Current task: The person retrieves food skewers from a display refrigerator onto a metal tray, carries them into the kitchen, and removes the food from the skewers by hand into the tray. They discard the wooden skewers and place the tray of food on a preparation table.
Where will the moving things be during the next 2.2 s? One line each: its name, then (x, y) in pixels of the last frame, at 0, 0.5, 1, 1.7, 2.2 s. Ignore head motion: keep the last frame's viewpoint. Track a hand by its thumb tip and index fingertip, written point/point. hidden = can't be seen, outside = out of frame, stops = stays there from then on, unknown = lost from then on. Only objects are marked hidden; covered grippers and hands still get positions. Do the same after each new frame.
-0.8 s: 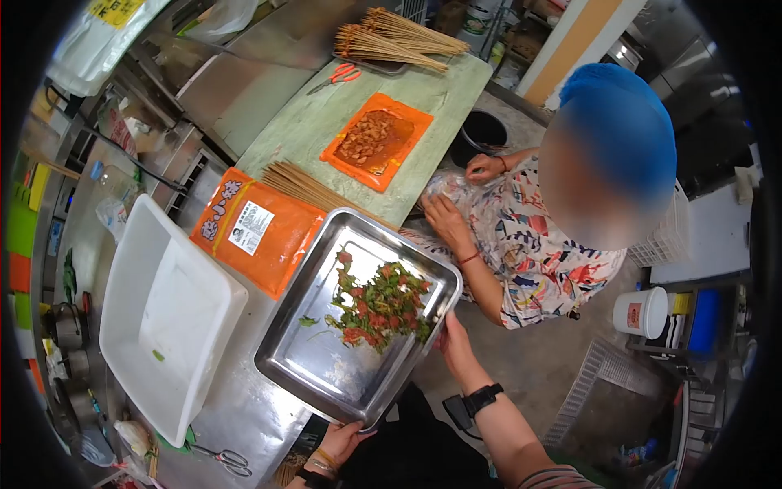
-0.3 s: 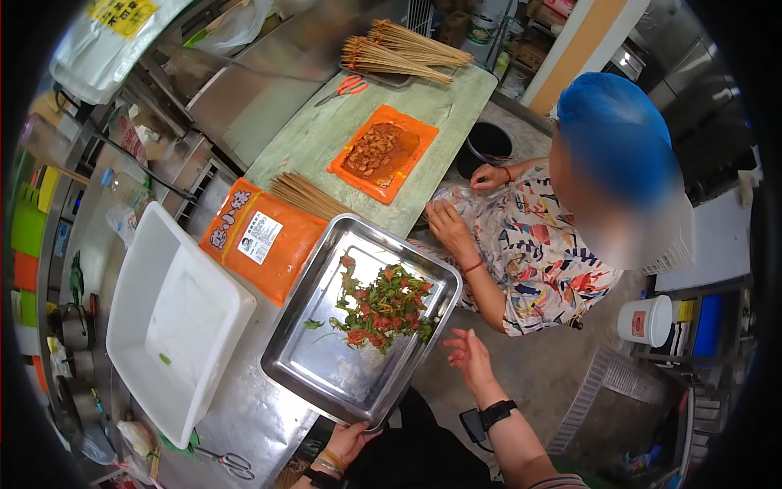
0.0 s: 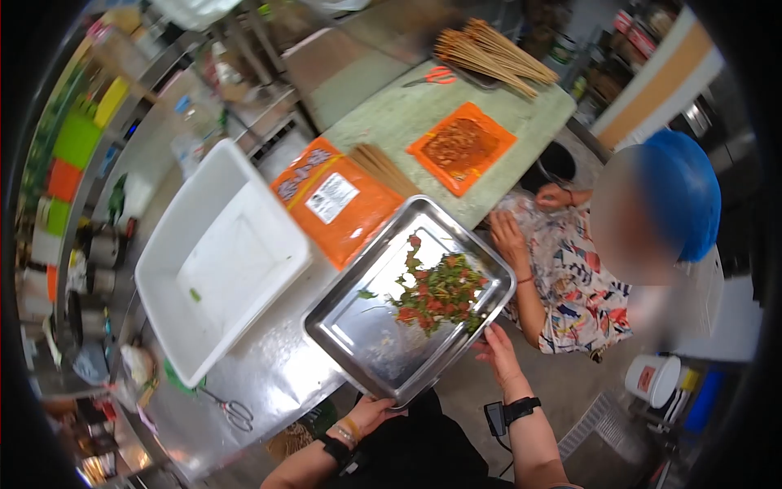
steel tray with meat and greens: (409, 302) (414, 304) (419, 305) (388, 324) (341, 368)
large white plastic tub: (224, 263) (224, 263) (225, 265) (198, 294) (189, 307)
left hand: (393, 397)/(398, 385) (241, 356)/(227, 338) (232, 341)/(236, 336) (209, 371)/(198, 347) (282, 444)/(266, 431)
right hand: (491, 325)/(484, 323) (469, 330)/(470, 323) (469, 337)/(470, 333) (428, 373)/(431, 367) (396, 393)/(398, 391)

